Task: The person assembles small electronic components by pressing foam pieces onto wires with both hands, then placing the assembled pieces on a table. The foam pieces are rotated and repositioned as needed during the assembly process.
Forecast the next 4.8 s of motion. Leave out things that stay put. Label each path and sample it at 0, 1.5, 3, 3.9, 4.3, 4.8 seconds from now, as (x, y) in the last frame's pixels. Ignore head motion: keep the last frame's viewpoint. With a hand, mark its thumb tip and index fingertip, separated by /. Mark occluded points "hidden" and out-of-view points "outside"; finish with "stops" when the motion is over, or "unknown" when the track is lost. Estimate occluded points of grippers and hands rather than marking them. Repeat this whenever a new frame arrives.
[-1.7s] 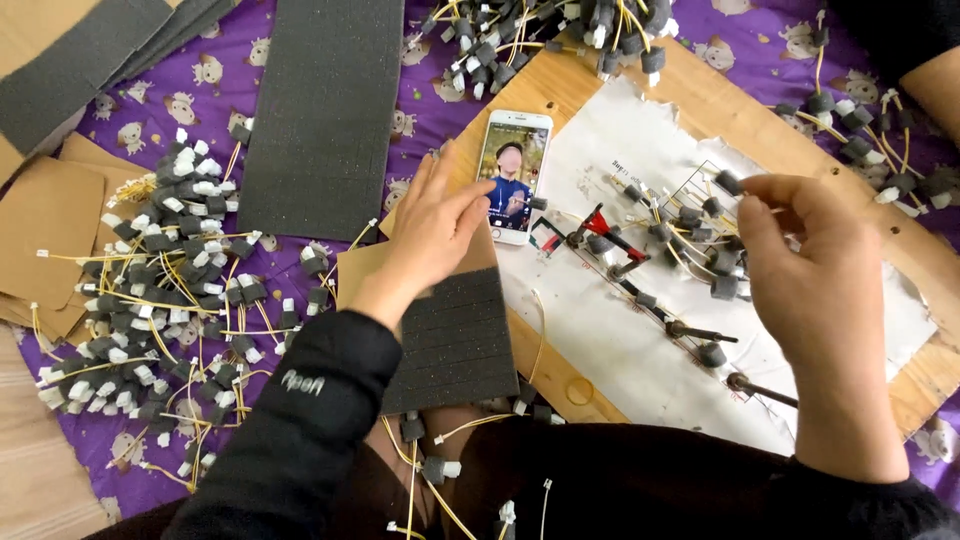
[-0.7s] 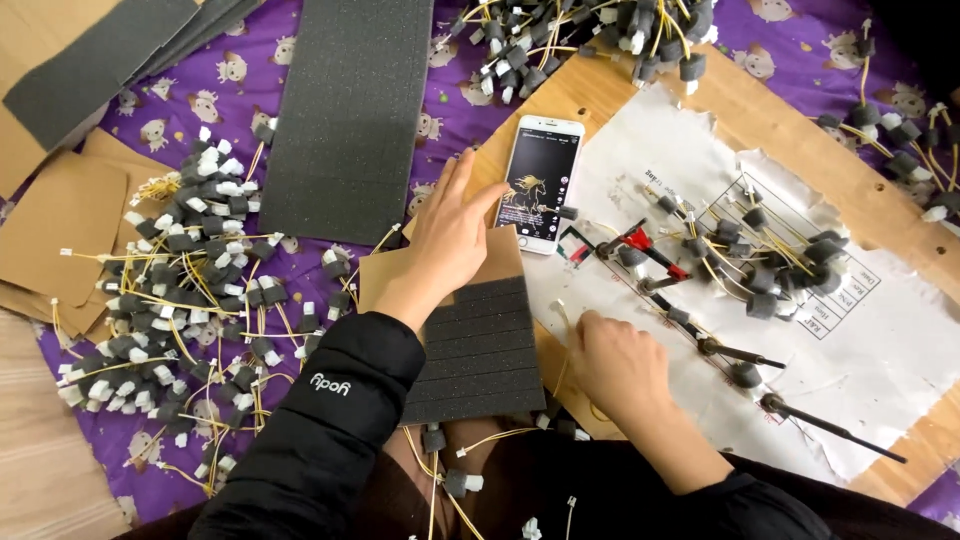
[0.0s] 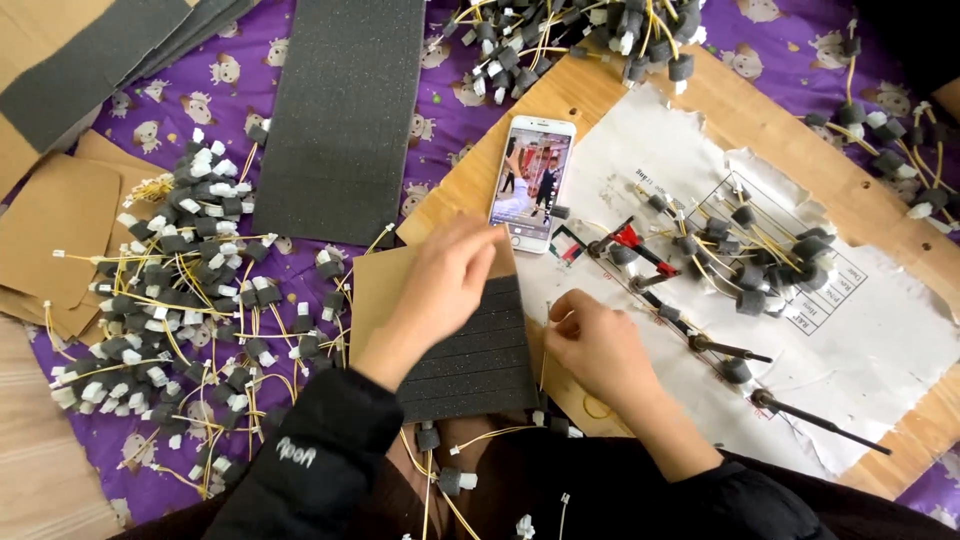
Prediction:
yellow wire with connectors and foam: (545, 357) (597, 322) (648, 256) (666, 262) (672, 269) (669, 273)
small dark foam piece: hidden hidden (385, 371) (399, 391) (535, 308) (642, 268)
left hand: (491, 249)/(511, 236) (606, 395)/(606, 419) (385, 385)/(371, 349) (408, 390)/(393, 384) (533, 325)/(519, 316) (626, 278)/(618, 281)
right hand: (545, 338)/(560, 325) (606, 315)/(572, 305) (644, 268)/(640, 244) (662, 276)/(652, 254) (671, 287)/(658, 254) (665, 288)/(661, 264)

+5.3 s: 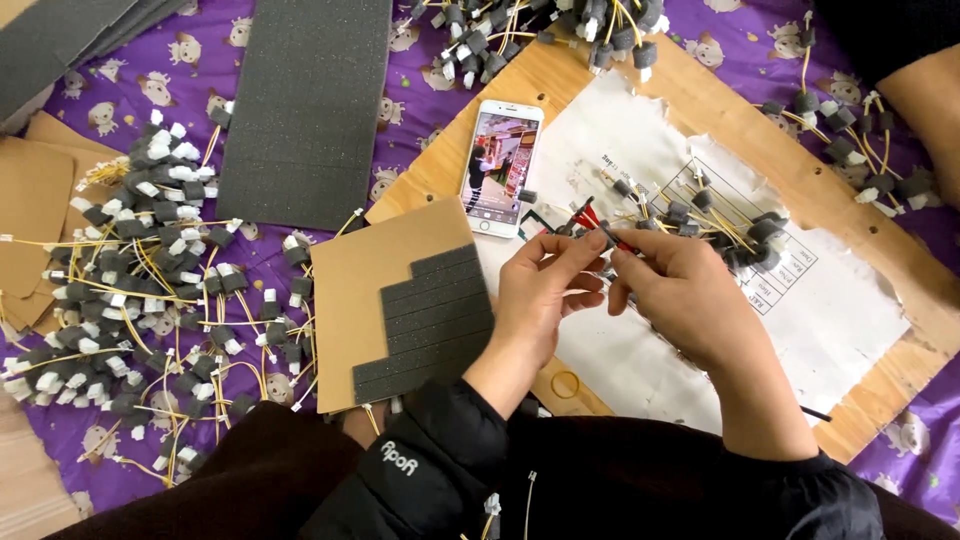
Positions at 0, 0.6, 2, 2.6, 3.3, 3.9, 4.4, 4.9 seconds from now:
yellow wire with connectors and foam: (618, 246) (631, 248) (554, 290) (558, 294) (548, 304) (566, 312) (710, 204) (713, 205)
small dark foam piece: (603, 240) (607, 231) (531, 281) (537, 292) (529, 306) (623, 241) (698, 190) hidden
left hand: (600, 239)/(583, 251) (596, 242)/(604, 294) (519, 291)/(537, 236) (494, 267)/(530, 222) (525, 303)/(540, 236) (543, 327)/(555, 309) (465, 190)/(475, 170) (449, 206)/(442, 166)
right hand: (616, 263)/(612, 242) (638, 242)/(630, 235) (566, 303)/(560, 297) (564, 299)/(561, 302) (554, 305)/(552, 311) (557, 317)/(548, 330) (716, 209)/(711, 204) (552, 390)/(556, 402)

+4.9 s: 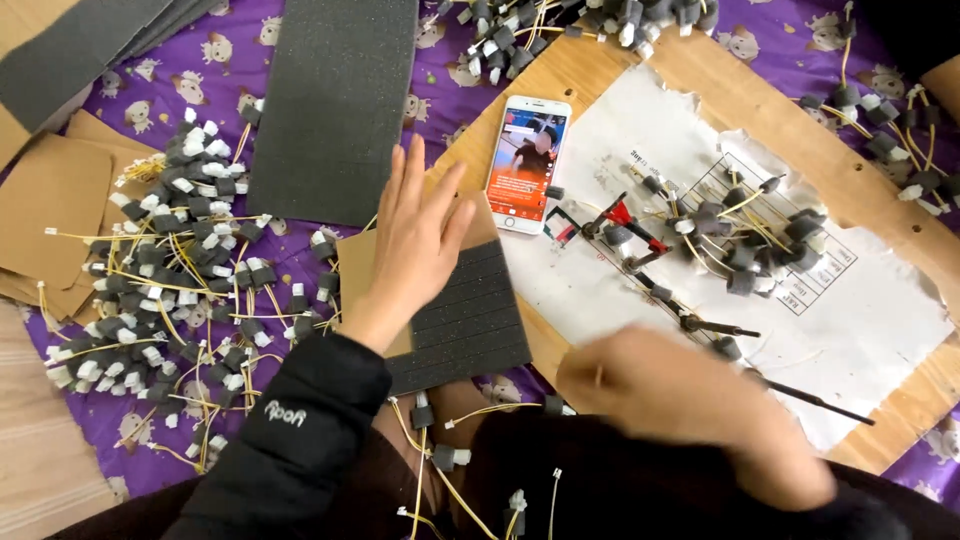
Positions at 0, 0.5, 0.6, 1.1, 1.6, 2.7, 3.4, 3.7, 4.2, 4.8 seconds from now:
cardboard sheet with pre-cut foam pieces: (438, 297) (438, 297) (438, 297) (438, 297) (438, 297) (438, 297) (438, 297) (415, 308) (425, 308) (419, 317)
yellow wire with connectors and foam: (514, 513) (519, 513) (510, 518) (504, 516) (529, 503) (667, 229) (649, 255) stops
small dark foam piece: hidden hidden hidden (398, 369) (398, 369) (398, 369) (398, 369) (396, 372) (386, 378) (384, 389)
left hand: (469, 206)/(462, 165) (479, 302)/(476, 277) (479, 311)/(478, 293) (510, 531)/(491, 514) (527, 531)/(523, 523) (630, 191)/(597, 226) (403, 389)/(371, 345) (392, 387)/(374, 386) (400, 383)/(387, 371) (400, 395)/(390, 398)
right hand: (575, 395)/(579, 407) (558, 506)/(548, 489) (523, 502)/(538, 492) (509, 501)/(525, 503) (525, 441)/(521, 453) (670, 242)/(666, 210) (642, 259)/(629, 252) (651, 277)/(634, 245) (642, 271)/(644, 248) (656, 283)/(640, 248)

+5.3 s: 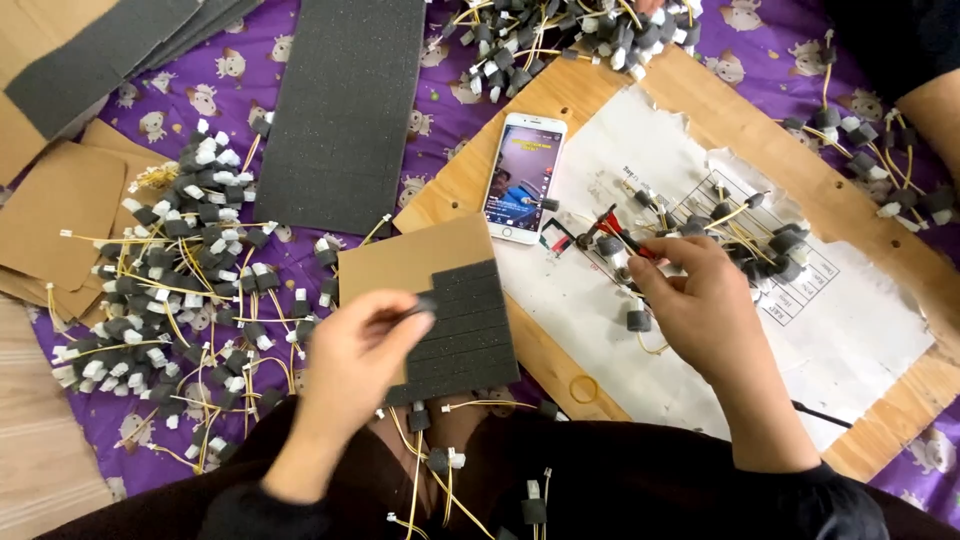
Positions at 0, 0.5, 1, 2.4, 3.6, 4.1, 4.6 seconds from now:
yellow wire with connectors and foam: (638, 249) (645, 249) (647, 247) (638, 251) (586, 287) (627, 310) (681, 291)
yellow wire with connectors and foam: (646, 339) (646, 339) (646, 339) (646, 339) hidden hidden (616, 353)
small dark foam piece: (422, 306) (600, 265) (622, 250) (604, 252) (556, 296) (609, 275) (666, 253)
left hand: (435, 322)/(424, 305) (607, 271)/(580, 227) (619, 261)/(590, 216) (590, 276)/(602, 310) (535, 264)/(573, 212) (570, 317)/(616, 276) (622, 375)/(622, 344)
right hand: (628, 266)/(636, 248) (638, 264)/(637, 249) (640, 267)/(639, 249) (634, 262)/(639, 249) (584, 313)/(581, 313) (586, 325)/(575, 329) (685, 265)/(673, 273)

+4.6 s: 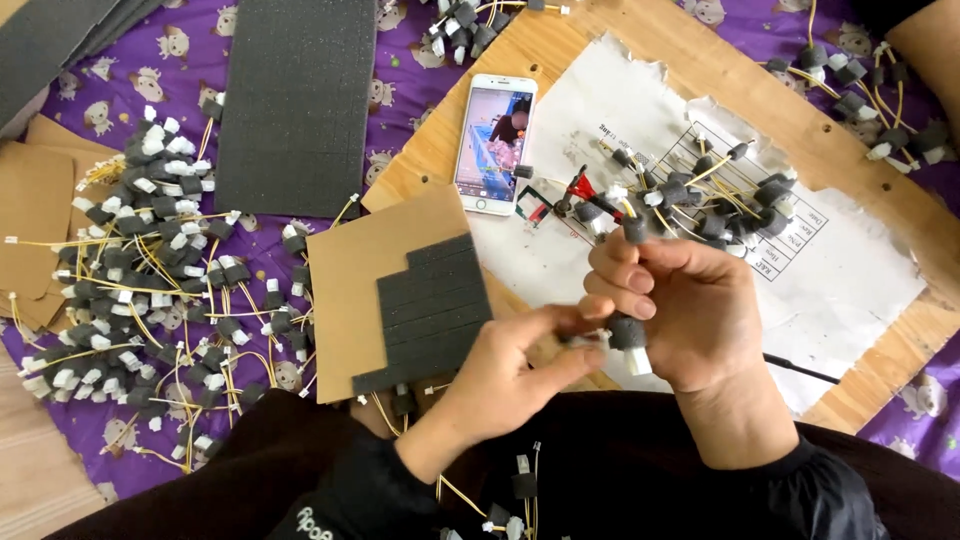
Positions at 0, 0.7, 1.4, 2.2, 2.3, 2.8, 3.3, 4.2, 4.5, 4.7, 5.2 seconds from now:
cardboard sheet with pre-cut foam pieces: (398, 294) (398, 294) (398, 294) (379, 300) (381, 298) (394, 304) (378, 293) stops
yellow wire with connectors and foam: (630, 278) (716, 162) (716, 162) hidden hidden hidden hidden hidden hidden hidden hidden
yellow wire with connectors and foam: (593, 337) (540, 327) (594, 195) (612, 205) (612, 204) (606, 204) (615, 211) (620, 215) (611, 213) (614, 208) (598, 219)
small dark foam piece: (367, 384) (367, 384) (369, 382) (370, 381) (370, 379) (357, 393) (389, 311) (590, 210) (589, 207) (593, 197) (556, 212)
left hand: (596, 362)/(596, 328) (557, 336)/(548, 264) (583, 167)/(580, 167) (396, 377)/(363, 336) (392, 381)/(359, 348) (383, 386)/(356, 365) (396, 336)/(397, 325) (590, 219)/(577, 226) (595, 207)/(574, 224) (604, 197)/(577, 223) (543, 222)/(591, 264)
right hand: (654, 241)/(640, 251) (684, 192)/(706, 151) (619, 205)/(606, 194) (595, 219)/(597, 193) (599, 219)/(601, 194) (600, 218)/(602, 193) (608, 227)/(608, 205) (615, 229)/(608, 204) (614, 229)/(607, 206) (616, 234)/(608, 206) (599, 212)/(590, 203)

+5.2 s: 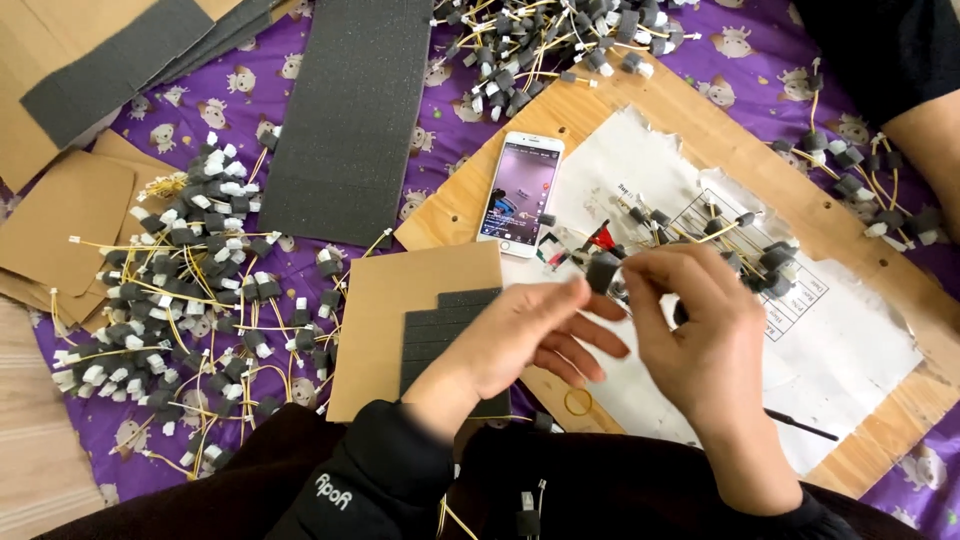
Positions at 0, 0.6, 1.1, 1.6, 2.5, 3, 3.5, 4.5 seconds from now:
yellow wire with connectors and foam: (630, 276) (605, 298) (580, 296) (602, 313) (717, 264) (715, 289) (715, 289) hidden
yellow wire with connectors and foam: hidden hidden hidden hidden (558, 494) (542, 466) (478, 314) (639, 258)
tangled bunch of yellow wires: hidden hidden hidden hidden hidden (578, 507) (566, 411) (565, 403)
small dark foam piece: (602, 272) (578, 295) (560, 290) (578, 312) hidden hidden hidden hidden
left hand: (582, 275)/(619, 316) (572, 305)/(583, 258) (510, 233)/(549, 220) (571, 337)/(601, 232) (554, 509)/(567, 501) (528, 428)/(545, 381) (371, 288)/(358, 241) (485, 342)/(485, 330)
right hand: (632, 270)/(625, 261) (612, 293)/(605, 291) (592, 311)/(587, 300) (602, 321)/(598, 327) (678, 268)/(676, 233) (563, 404)/(550, 477) (579, 361)/(598, 362) (640, 242)/(641, 235)

